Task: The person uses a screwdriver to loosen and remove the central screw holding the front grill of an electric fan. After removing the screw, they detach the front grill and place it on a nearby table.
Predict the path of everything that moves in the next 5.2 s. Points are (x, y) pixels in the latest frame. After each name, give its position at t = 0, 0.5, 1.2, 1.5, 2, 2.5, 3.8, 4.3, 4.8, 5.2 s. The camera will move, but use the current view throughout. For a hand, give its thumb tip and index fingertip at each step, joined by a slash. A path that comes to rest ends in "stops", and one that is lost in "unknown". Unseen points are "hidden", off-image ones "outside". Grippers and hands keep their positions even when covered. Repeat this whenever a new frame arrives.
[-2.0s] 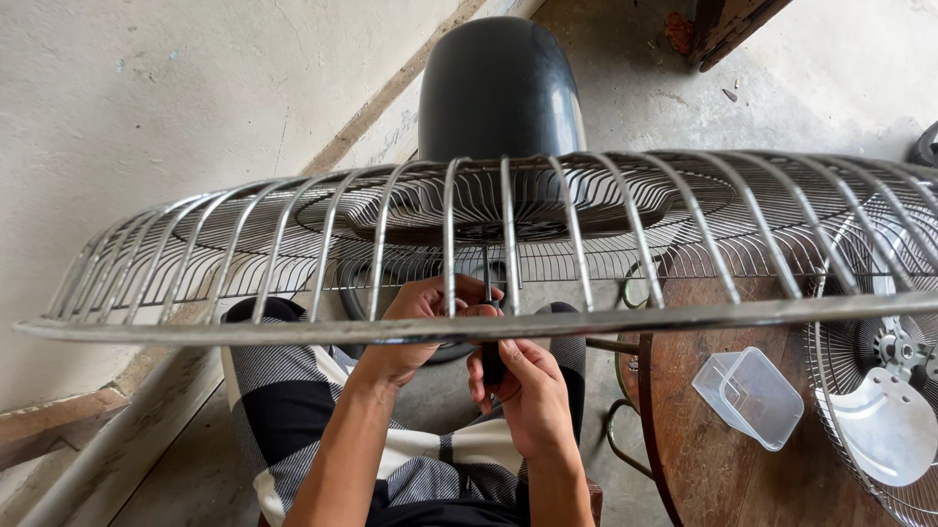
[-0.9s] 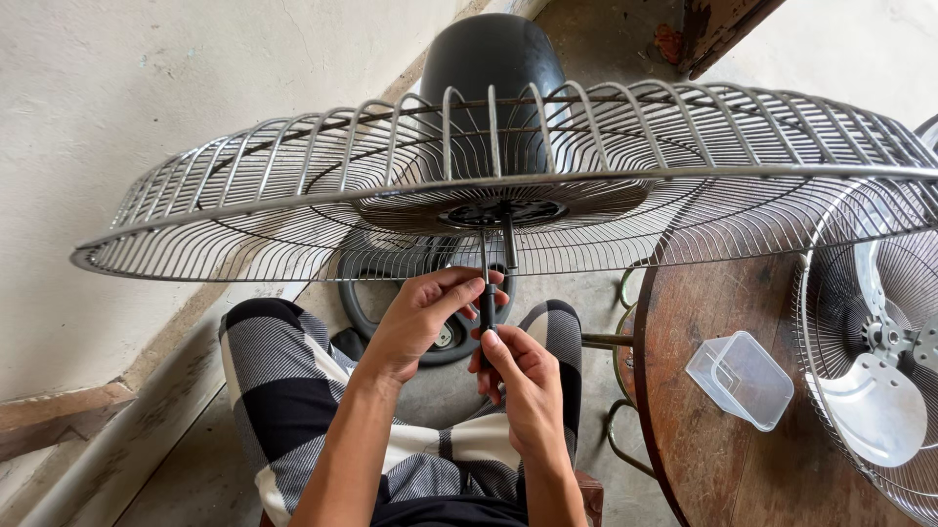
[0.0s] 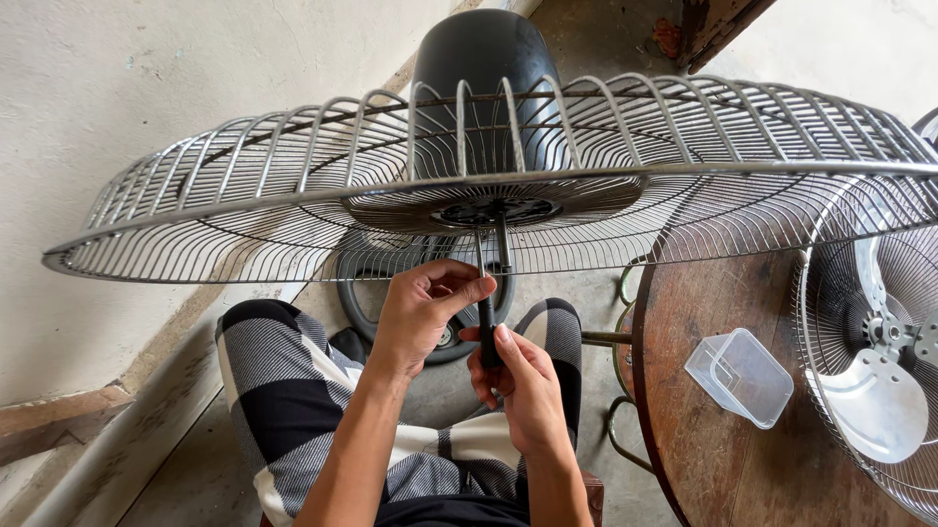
left hand: (489, 287)/(486, 283) (490, 281)/(489, 278) (487, 287)/(485, 281) (490, 285)/(485, 282) (454, 253)/(440, 246) (448, 244)/(404, 244) (455, 242)/(362, 231) (451, 243)/(381, 225) (466, 289)/(480, 279) (477, 293)/(486, 282)
right hand: (505, 329)/(467, 337) (491, 334)/(474, 333) (505, 327)/(466, 337) (502, 328)/(472, 331) (486, 338)/(476, 333) (494, 336)/(472, 334) (498, 331)/(469, 341) (508, 323)/(476, 339) stops

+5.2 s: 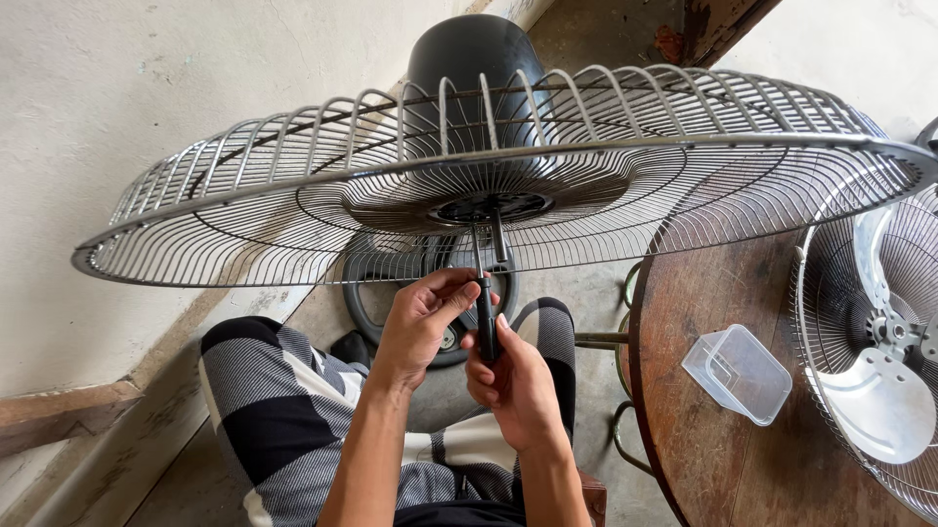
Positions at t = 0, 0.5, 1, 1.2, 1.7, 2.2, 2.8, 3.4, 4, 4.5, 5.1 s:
black-handled screwdriver: (485, 300) (484, 303) (485, 304) (483, 303) (482, 302) (486, 306) (492, 326) (528, 316) (535, 297) stops
left hand: (477, 291)/(486, 280) (482, 287)/(481, 280) (488, 287)/(480, 284) (489, 284)/(478, 283) (491, 283)/(474, 283) (494, 285)/(476, 286) (486, 315)/(485, 302) (527, 321)/(529, 293) (534, 295)/(537, 275) (532, 288)/(539, 268) (514, 282)/(535, 264)
right hand: (509, 321)/(472, 339) (493, 335)/(473, 341) (502, 330)/(472, 345) (502, 328)/(470, 345) (503, 326)/(472, 347) (498, 326)/(470, 332) (500, 356)/(482, 356) (529, 357)/(514, 343) (537, 341)/(520, 326) (536, 339)/(523, 324) (517, 338)/(540, 314)

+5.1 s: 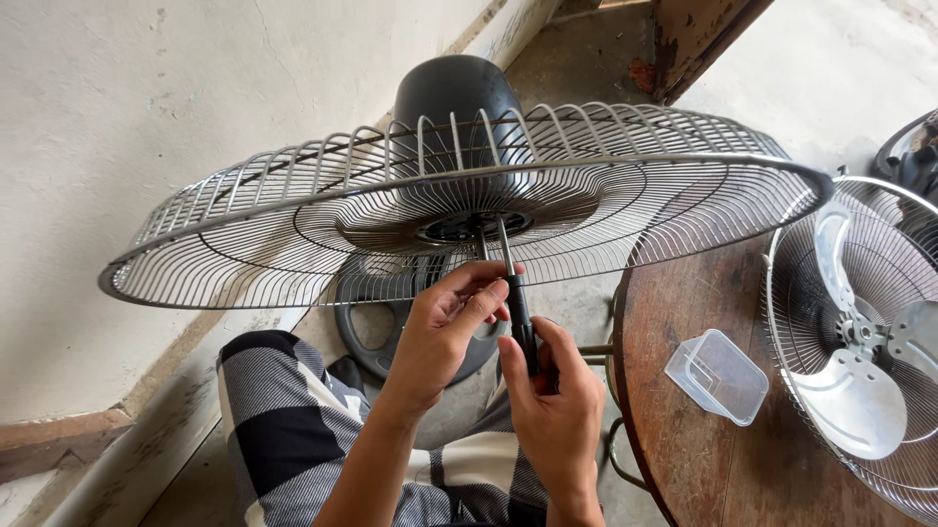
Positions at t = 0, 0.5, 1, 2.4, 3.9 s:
black-handled screwdriver: (517, 300) (505, 304) (511, 293) (522, 266) (530, 256)
left hand: (501, 290)/(520, 273) (477, 290)/(493, 260) (477, 282)/(497, 262) (471, 195)/(478, 162) (474, 198)/(462, 151)
right hand: (506, 343)/(527, 320) (507, 341)/(506, 335) (536, 323)/(498, 343) (540, 285)/(502, 310) (524, 255)/(527, 257)

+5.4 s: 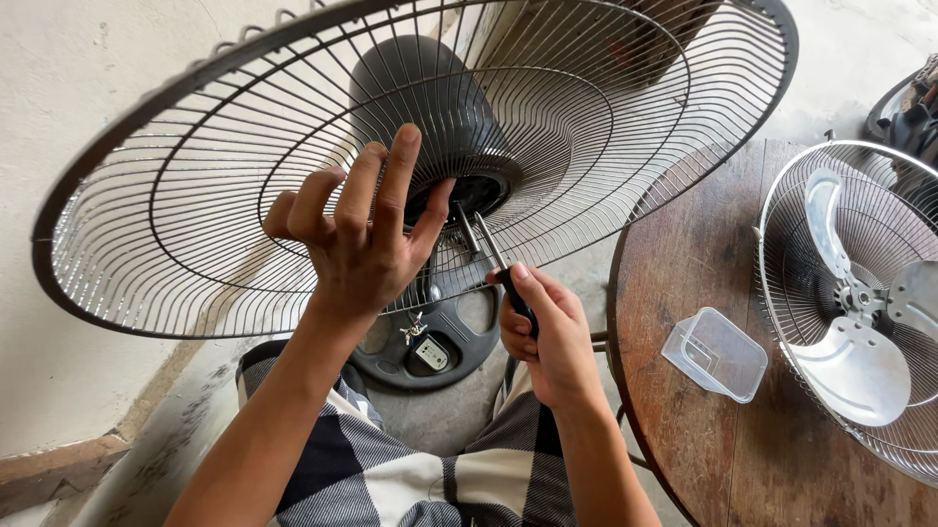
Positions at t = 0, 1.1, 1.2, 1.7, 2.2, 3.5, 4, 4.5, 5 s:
black-handled screwdriver: (507, 280) (470, 285) (470, 286) (467, 289) (466, 289) (472, 295) stops
left hand: (434, 202)/(412, 149) (441, 211)/(415, 158) (439, 210)/(414, 157) (421, 251)/(399, 209) (420, 250)/(407, 209) (429, 264)/(418, 223) (438, 261)/(413, 223) (428, 253)/(423, 214) (437, 257)/(434, 225)
right hand: (522, 268)/(491, 282) (477, 284)/(459, 290) (476, 282)/(459, 290) (475, 286)/(453, 292) (479, 281)/(452, 291) (490, 285)/(460, 297) stops

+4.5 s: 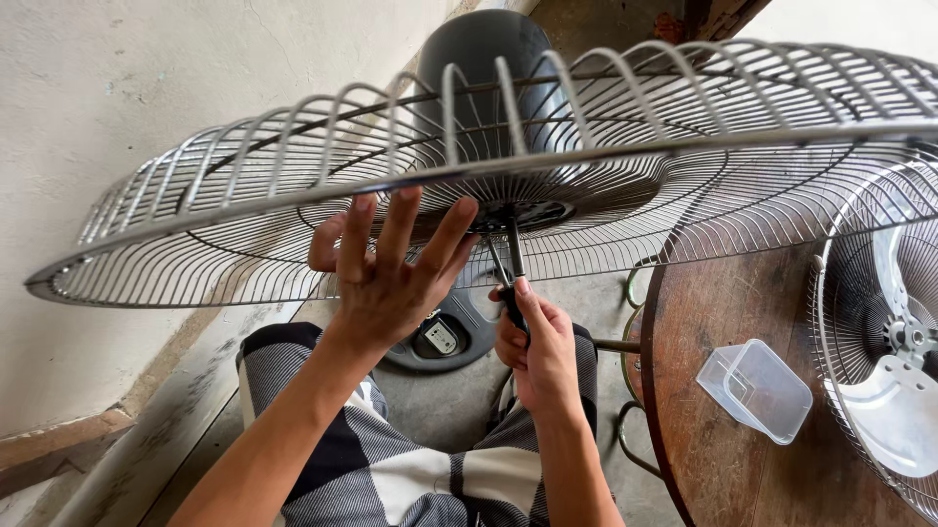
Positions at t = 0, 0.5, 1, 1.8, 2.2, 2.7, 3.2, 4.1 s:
right hand: (525, 286)/(494, 299) (524, 289)/(490, 303) (522, 291)/(503, 307) (503, 287)/(497, 283) (514, 284)/(494, 285) (523, 281)/(494, 290) (527, 276)/(496, 290) (502, 287)/(489, 296)

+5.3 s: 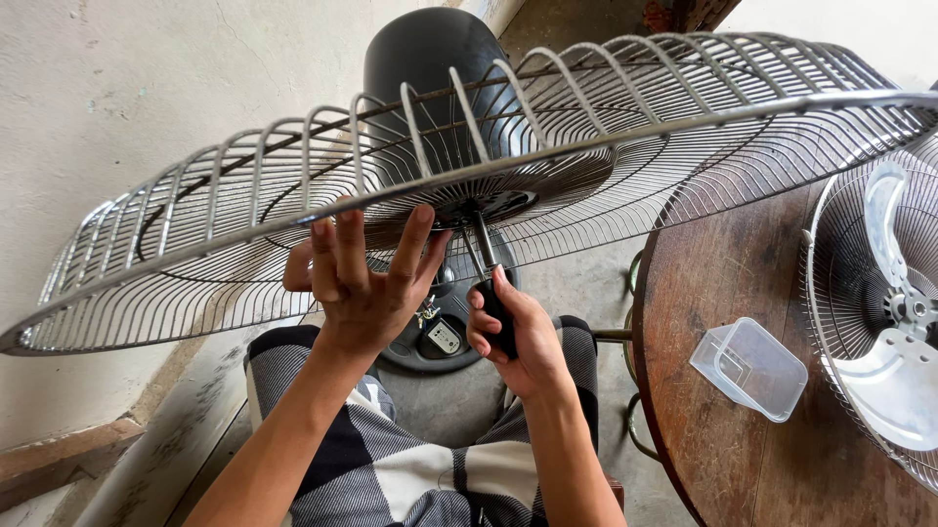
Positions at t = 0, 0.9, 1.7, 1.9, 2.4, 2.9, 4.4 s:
right hand: (507, 267)/(479, 305) (477, 286)/(483, 291) (482, 282)/(465, 288) (486, 282)/(463, 291) (492, 276)/(465, 295) stops

